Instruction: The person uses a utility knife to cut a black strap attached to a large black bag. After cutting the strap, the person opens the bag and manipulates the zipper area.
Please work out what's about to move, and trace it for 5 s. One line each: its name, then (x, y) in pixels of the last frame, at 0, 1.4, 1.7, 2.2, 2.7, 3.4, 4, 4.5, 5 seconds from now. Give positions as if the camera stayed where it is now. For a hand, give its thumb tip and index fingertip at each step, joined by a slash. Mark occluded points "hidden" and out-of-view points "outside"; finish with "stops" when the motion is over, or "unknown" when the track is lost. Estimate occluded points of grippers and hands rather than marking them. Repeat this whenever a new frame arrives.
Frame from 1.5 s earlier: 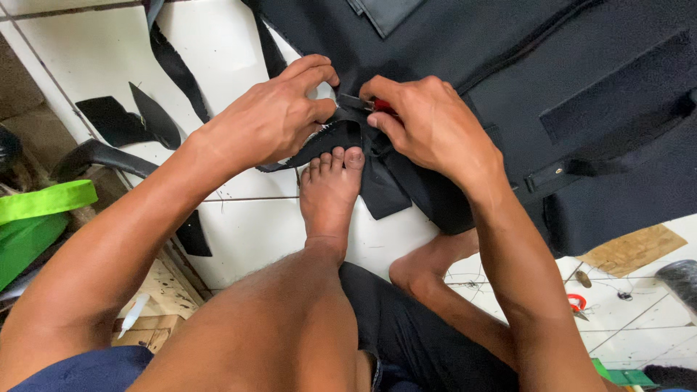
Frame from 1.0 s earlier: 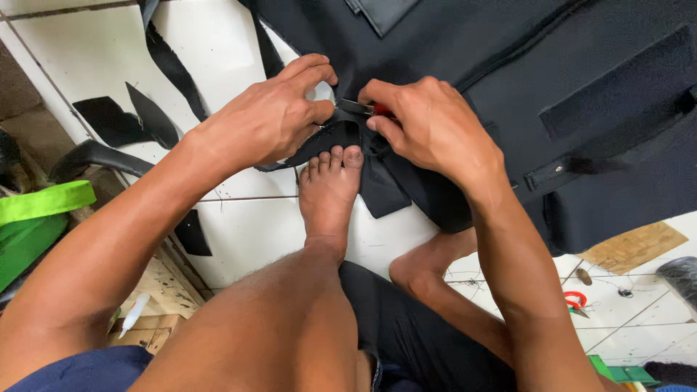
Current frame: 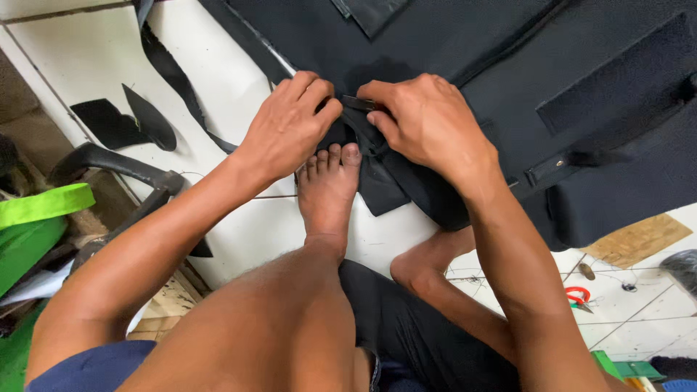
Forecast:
red utility knife: (372, 107) (368, 115) (369, 115) (359, 117) (416, 59) (366, 59) (362, 122) (356, 122) (357, 124)
large black bag: (506, 78) (506, 82) (502, 81) (501, 81) (506, 81) (489, 73) stops
left hand: (319, 108)/(325, 110) (322, 115)/(318, 129) (321, 115)/(318, 128) (321, 115)/(319, 128) (324, 113)/(324, 117) (319, 127)/(318, 130) (321, 126)/(314, 134) (324, 136)/(330, 132) (321, 137)/(327, 141)
right hand: (376, 114)/(365, 96) (372, 125)/(363, 109) (365, 126)/(353, 107) (364, 127)/(352, 109) (384, 76)/(414, 49) (336, 87)/(372, 42) (370, 129)/(350, 111) (362, 133)/(352, 119) (365, 133)/(356, 121)

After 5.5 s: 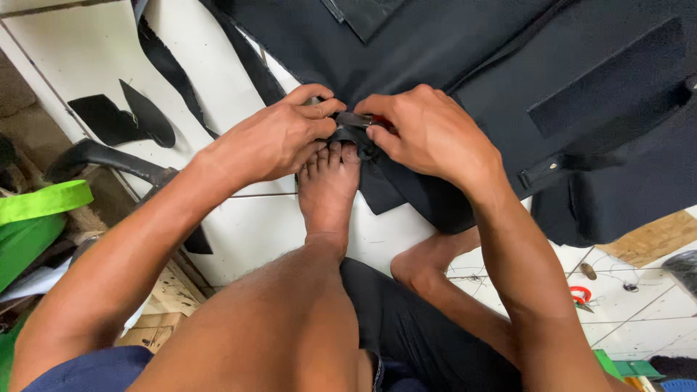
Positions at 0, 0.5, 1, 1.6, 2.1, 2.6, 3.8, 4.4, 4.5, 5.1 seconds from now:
red utility knife: (366, 122) (378, 74) (374, 69) (359, 122) (361, 127) (360, 131) (340, 64) (360, 56) (358, 49) (312, 32)
large black bag: (492, 76) (494, 78) (493, 74) (489, 74) (491, 77) (490, 78) (488, 54) (489, 45) (489, 44) (498, 66)
left hand: (322, 144)/(318, 143) (318, 105)/(327, 110) (328, 128)/(318, 135) (332, 127)/(325, 136) (330, 131)/(324, 140) (328, 138)/(325, 142) outside outside/(177, 42) outside/(172, 42) (245, 77)/(252, 84)
right hand: (372, 131)/(363, 120) (344, 98)/(381, 65) (347, 91)/(379, 58) (368, 142)/(362, 118) (373, 145)/(367, 123) (367, 145)/(361, 125) (316, 67)/(329, 45) outside outside (281, 62)/(320, 20)

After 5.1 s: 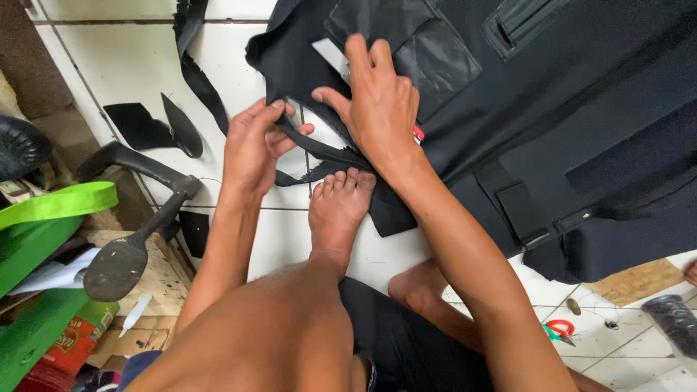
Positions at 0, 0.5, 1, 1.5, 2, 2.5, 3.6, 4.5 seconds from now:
red utility knife: (346, 71) (349, 90) (324, 123) (317, 121) (309, 133) (308, 133) (573, 281) (498, 287)
large black bag: (512, 120) (502, 135) (501, 139) (494, 145) (493, 145) (499, 142) (612, 86) (658, 72)
black fabric panel: (643, 234) (643, 234) (643, 234) (643, 234) (643, 234) (643, 234) (643, 234) outside
left hand: (281, 103)/(286, 110) (277, 107)/(289, 120) (279, 113)/(286, 127) (276, 119)/(282, 124) (283, 120)/(286, 129) (283, 125)/(284, 134) (241, 72)/(244, 65) (336, 124)/(335, 122)
right hand: (314, 92)/(356, 61) (348, 103)/(349, 82) (318, 132)/(308, 106) (311, 125)/(311, 111) (300, 144)/(307, 129) (298, 140)/(305, 127) (573, 298)/(564, 271) outside

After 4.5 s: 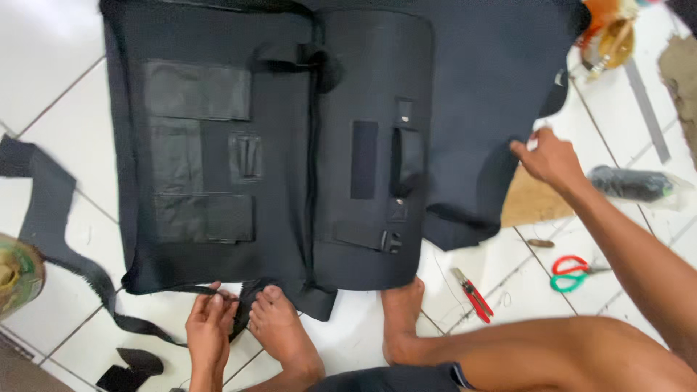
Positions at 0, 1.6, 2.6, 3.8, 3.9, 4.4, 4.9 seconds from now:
large black bag: (294, 152) (91, 282) stops
black fabric panel: (495, 98) (296, 87) (301, 126) (286, 209) (285, 209) (269, 221) (275, 198)
left hand: (215, 294)/(218, 292) (177, 253)/(194, 205) (195, 214)/(202, 232) (247, 347)/(239, 332) (248, 346)/(242, 329) (251, 349)/(250, 361) (227, 323)/(219, 352)
right hand: (509, 144)/(527, 151) outside (447, 14)/outside (381, 181)/(413, 184) (365, 151)/(377, 147) (358, 99)/(377, 96) (399, 74)/(408, 78)

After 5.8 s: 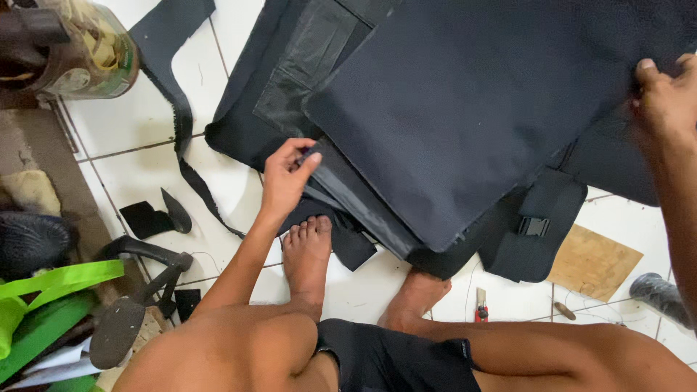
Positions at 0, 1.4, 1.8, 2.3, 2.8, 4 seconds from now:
large black bag: (294, 87) (294, 87) (294, 87) (294, 87) (294, 87) (444, 170)
black fabric panel: (479, 103) (421, 153) (377, 98) (418, 87) (416, 98) (367, 82)
left hand: (317, 156)/(315, 148) (285, 149)/(274, 137) (281, 20)/(269, 3) (315, 177)/(301, 158) (310, 146)/(303, 141) (318, 201)/(307, 184)
right hand: (645, 60)/(669, 54) (453, 207)/(449, 197) (512, 164)/(528, 138) (480, 189)/(496, 176) (457, 186)/(457, 175) (369, 178)/(384, 185)

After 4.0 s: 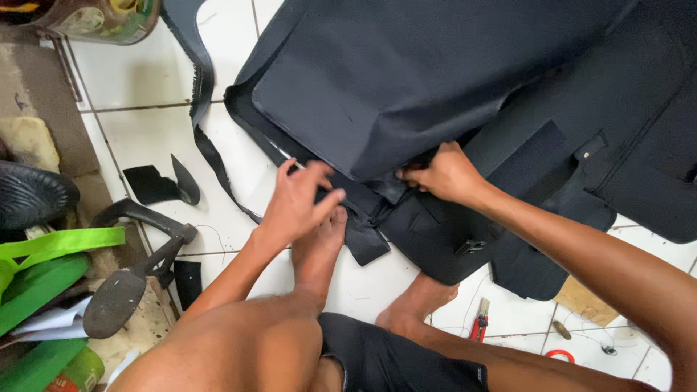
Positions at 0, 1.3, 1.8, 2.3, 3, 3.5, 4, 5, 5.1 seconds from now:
large black bag: (490, 185) (483, 194) (484, 191) (485, 185) (513, 196) stops
black fabric panel: (414, 71) (395, 103) (387, 104) (387, 107) (408, 124) (408, 127) (409, 129) stops
left hand: (341, 194)/(332, 174) (344, 207)/(349, 191) (361, 197)/(366, 169) (358, 209)/(359, 211) (394, 241)/(406, 240) (390, 232)/(397, 233) (396, 238)/(405, 240) (394, 239)/(398, 237) (393, 237)/(398, 235)
right hand: (398, 176)/(412, 186) (359, 194)/(377, 197) (361, 202)/(368, 194) (383, 204)/(375, 186) (427, 236)/(425, 226) (426, 238)/(433, 230) (425, 241)/(434, 228) (431, 243)/(421, 221) (435, 243)/(421, 216)

